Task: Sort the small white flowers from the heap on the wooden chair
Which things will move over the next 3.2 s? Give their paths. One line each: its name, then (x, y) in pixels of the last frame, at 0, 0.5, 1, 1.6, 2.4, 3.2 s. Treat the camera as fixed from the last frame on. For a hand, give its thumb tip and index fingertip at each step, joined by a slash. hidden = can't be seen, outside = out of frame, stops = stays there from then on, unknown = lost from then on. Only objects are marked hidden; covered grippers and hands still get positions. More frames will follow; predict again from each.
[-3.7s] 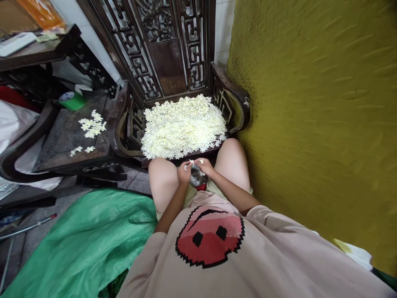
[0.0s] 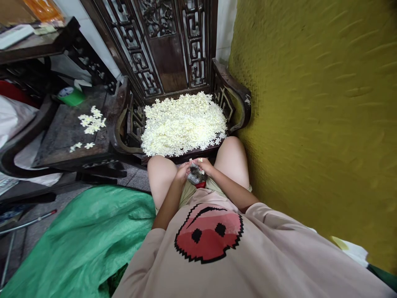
small white flower: (191, 161) (192, 161) (190, 163) (192, 161) (191, 160) (187, 169)

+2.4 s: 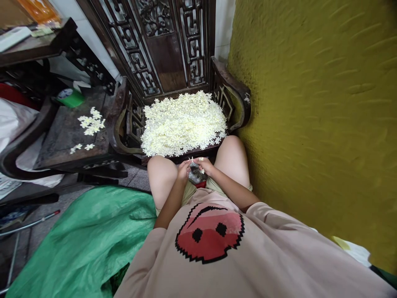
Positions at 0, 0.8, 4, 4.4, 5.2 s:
small bunch of white flowers: (202, 161) (201, 160) (178, 129) (193, 119) (204, 114)
small white flower: (191, 160) (187, 169) (171, 141) (153, 127) hidden
left hand: (191, 160)/(188, 163) (189, 165)/(186, 165) (169, 140)/(173, 142) (149, 124)/(152, 126) (154, 122)/(154, 125)
right hand: (193, 160)/(194, 161) (192, 160)/(193, 161) (170, 132)/(170, 133) (188, 108)/(190, 109) (201, 104)/(203, 106)

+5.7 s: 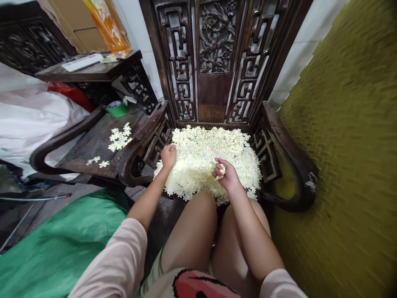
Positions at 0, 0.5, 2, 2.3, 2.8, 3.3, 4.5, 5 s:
small bunch of white flowers: (222, 170) (210, 179) (225, 193) (226, 193) (226, 191) (228, 195) (224, 193) (223, 193)
left hand: (175, 149)/(177, 150) (208, 190)/(207, 184) (209, 187)/(211, 186) (212, 189)/(213, 187) (215, 190)/(213, 189) (213, 189)/(213, 188) (208, 186)/(208, 186) (207, 186)/(207, 185)
right hand: (217, 157)/(217, 159) (208, 170)/(207, 171) (213, 187)/(215, 189) (214, 188)/(216, 189) (214, 188)/(216, 189) (216, 190)/(216, 190) (212, 190)/(211, 187) (211, 190)/(210, 187)

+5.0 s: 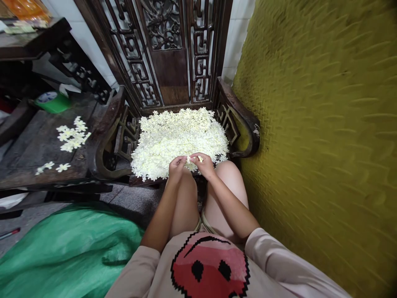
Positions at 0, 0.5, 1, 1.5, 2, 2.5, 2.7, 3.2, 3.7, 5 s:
small bunch of white flowers: (200, 159) (201, 159) (201, 159) (200, 160) (199, 160) (199, 161) (198, 162) (198, 162) (192, 168) (195, 167)
small white flower: (189, 159) (188, 160) (188, 159) (188, 159) (188, 161) (188, 163) (189, 164) (177, 161) hidden hidden
left hand: (186, 157)/(186, 158) (187, 158)/(187, 160) (186, 157)/(186, 161) (185, 159)/(187, 161) (186, 160)/(188, 162) (186, 161)/(188, 165) (185, 162)/(187, 165) (177, 161)/(178, 163) (174, 159)/(175, 160) (181, 158)/(182, 159)
right hand: (190, 159)/(189, 158) (190, 159)/(189, 158) (190, 159)/(189, 159) (190, 159)/(190, 159) (189, 158)/(188, 161) (190, 161)/(190, 163) (190, 162)/(190, 164) (193, 162)/(191, 163) (187, 170)/(185, 173) (191, 158)/(190, 164)

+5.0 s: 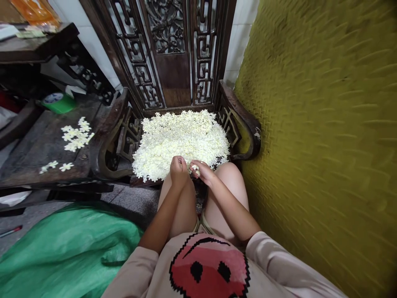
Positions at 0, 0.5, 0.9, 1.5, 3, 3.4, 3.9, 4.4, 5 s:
small bunch of white flowers: (195, 169) (198, 163) (200, 162) (202, 154) (202, 159) stops
left hand: (182, 159)/(183, 161) (184, 160)/(185, 161) (186, 161)/(187, 162) (192, 158)/(192, 156) (190, 160)/(189, 163) (188, 160)/(187, 163) (189, 160)/(188, 162) (191, 158)/(189, 159) (192, 156)/(188, 161)
right hand: (192, 160)/(191, 166) (190, 159)/(189, 163) (192, 159)/(193, 164) (192, 155)/(194, 156) (192, 157)/(191, 159) (190, 159)/(190, 159) (190, 159)/(189, 160) (192, 156)/(192, 158) (191, 156)/(191, 158)

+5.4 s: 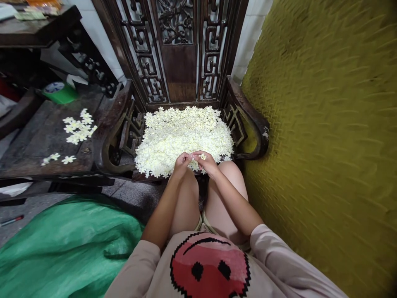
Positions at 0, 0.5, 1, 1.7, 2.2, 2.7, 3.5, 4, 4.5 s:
small bunch of white flowers: (203, 156) (204, 156) (209, 161) (213, 153) (212, 154) (210, 153) (211, 160) stops
left hand: (192, 155)/(189, 160) (192, 155)/(190, 160) (178, 145)/(178, 152) (201, 150)/(200, 150) (202, 151)/(201, 152) (200, 149)/(197, 155) (180, 141)/(177, 141) (204, 151)/(201, 152) (199, 149)/(198, 152)
right hand: (193, 156)/(192, 156) (194, 155)/(195, 156) (206, 148)/(207, 151) (203, 149)/(204, 151) (203, 150)/(203, 152) (201, 150)/(201, 152) (207, 147)/(209, 150) (204, 149)/(206, 152) (204, 148)/(204, 151)

